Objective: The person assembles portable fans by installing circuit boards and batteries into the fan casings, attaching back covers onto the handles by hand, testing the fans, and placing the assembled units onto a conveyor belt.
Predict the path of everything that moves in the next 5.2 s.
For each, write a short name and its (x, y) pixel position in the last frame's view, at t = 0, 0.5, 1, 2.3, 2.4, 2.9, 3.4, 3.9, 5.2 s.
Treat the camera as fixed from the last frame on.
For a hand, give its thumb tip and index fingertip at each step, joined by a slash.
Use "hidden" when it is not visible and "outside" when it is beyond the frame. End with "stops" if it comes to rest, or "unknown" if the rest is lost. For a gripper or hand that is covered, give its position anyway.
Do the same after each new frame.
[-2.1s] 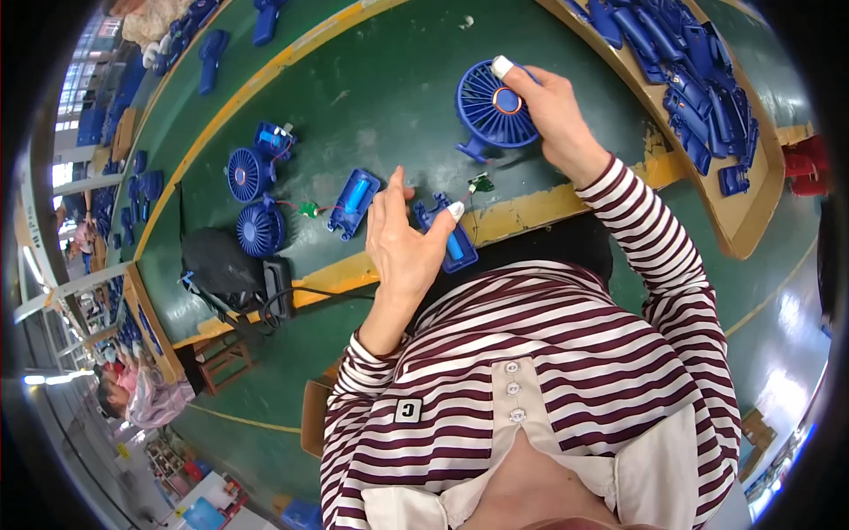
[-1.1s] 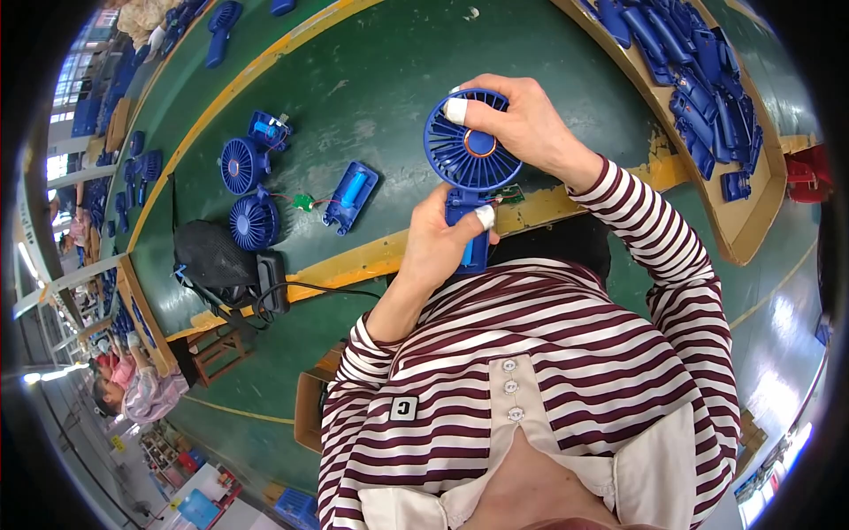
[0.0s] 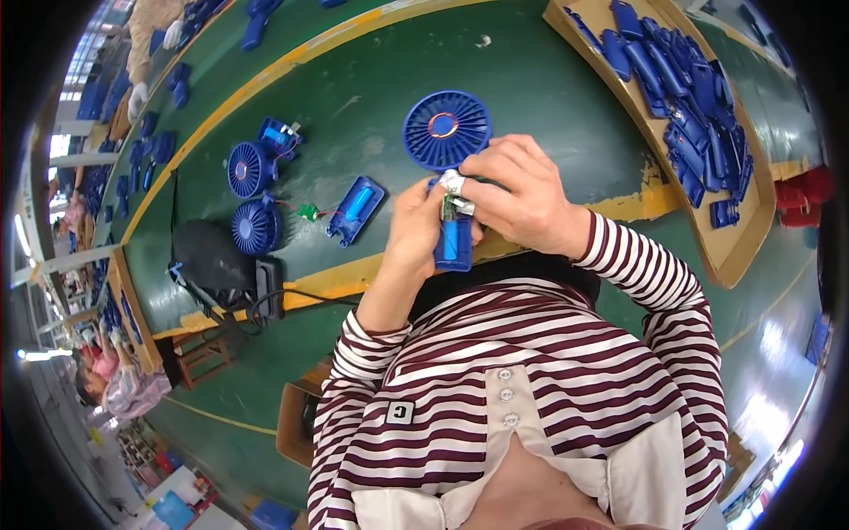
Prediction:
round blue fan head: (447, 130) (512, 146) (540, 160) (544, 151) (487, 155) (444, 137) (451, 147) stops
blue handle casing with battery: (454, 235) (457, 263) (467, 273) (471, 266) (472, 257) (466, 232) (474, 241) (478, 240) (483, 244)
small green circuit board: (458, 205) (462, 233) hidden (479, 223) (480, 217) (470, 235) (473, 212) (477, 197) hidden
left hand: (444, 176)/(464, 187) (474, 201)/(489, 208) (493, 226)/(500, 235) (501, 222)/(509, 235) (493, 206)/(504, 222) (447, 183)/(467, 182) (447, 194)/(469, 191) (448, 193)/(473, 188) (475, 210)/(485, 207)
right hand: (477, 204)/(467, 181) (484, 240)/(460, 215) (490, 247)/(458, 232) (497, 221)/(488, 212) (500, 226)/(488, 210) (492, 233)/(488, 226) (500, 216)/(492, 207) (504, 201)/(489, 192) (497, 221)/(493, 208)

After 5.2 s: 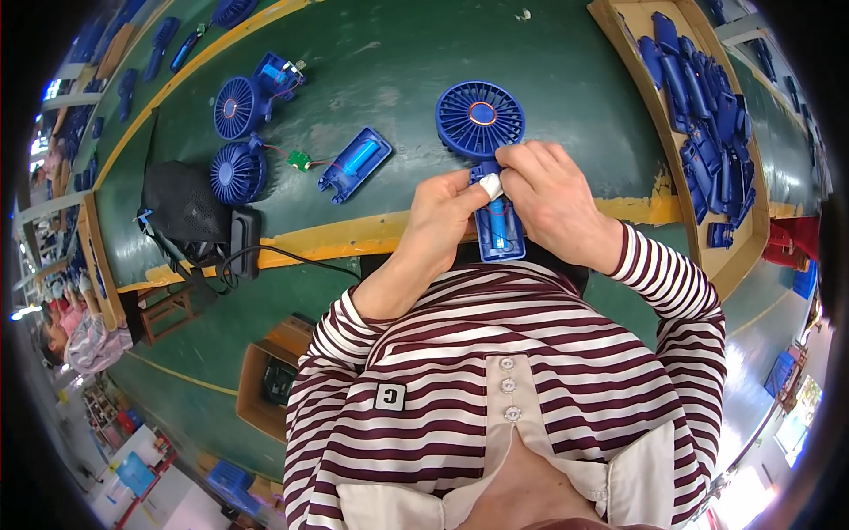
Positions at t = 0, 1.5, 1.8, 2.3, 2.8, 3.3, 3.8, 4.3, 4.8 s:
round blue fan head: (480, 119) (408, 90) (415, 98) (450, 95) (440, 119) (456, 110) (464, 115) stops
blue handle casing with battery: (497, 221) (476, 175) (477, 183) (485, 189) (473, 203) (496, 202) (504, 217) (502, 205) (499, 204)
blue handle back cover: hidden hidden hidden hidden hidden (530, 133) (512, 166) (508, 195) (503, 195)
left hand: (492, 183)/(502, 182) (465, 149)/(461, 123) (469, 166)/(464, 128) (473, 160)/(481, 147) (461, 174)/(473, 169) (479, 171)/(490, 161) (487, 175)/(498, 166) (464, 149)/(493, 156) (474, 152)/(499, 159)
right hand: (515, 198)/(514, 185) (489, 195)/(487, 156) (492, 192)/(492, 151) (584, 157)/(585, 122) (697, 61)/(701, 66) (566, 135)/(557, 90) (526, 196)/(532, 139) (516, 220)/(528, 170) (504, 221)/(520, 170)

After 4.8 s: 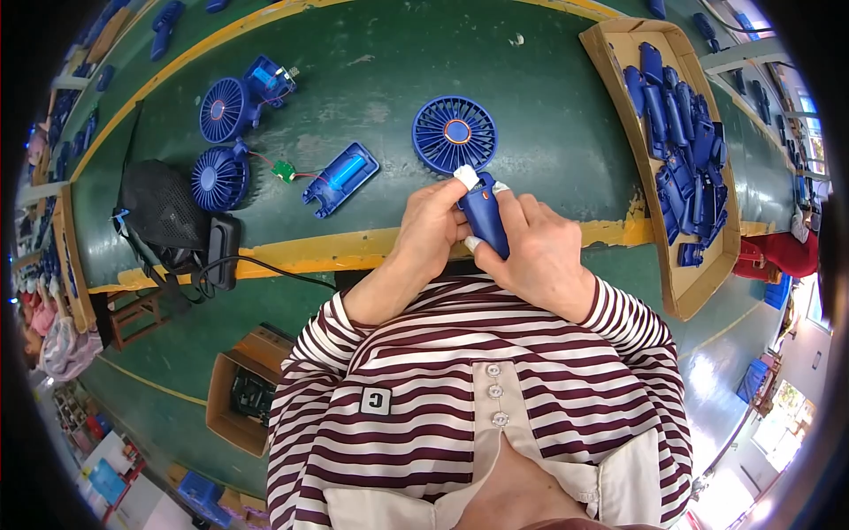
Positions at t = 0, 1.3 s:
round blue fan head: (455, 135) (425, 118)
left hand: (460, 174)/(483, 181) (477, 192)/(480, 160)
right hand: (486, 242)/(504, 193) (478, 221)/(477, 198)

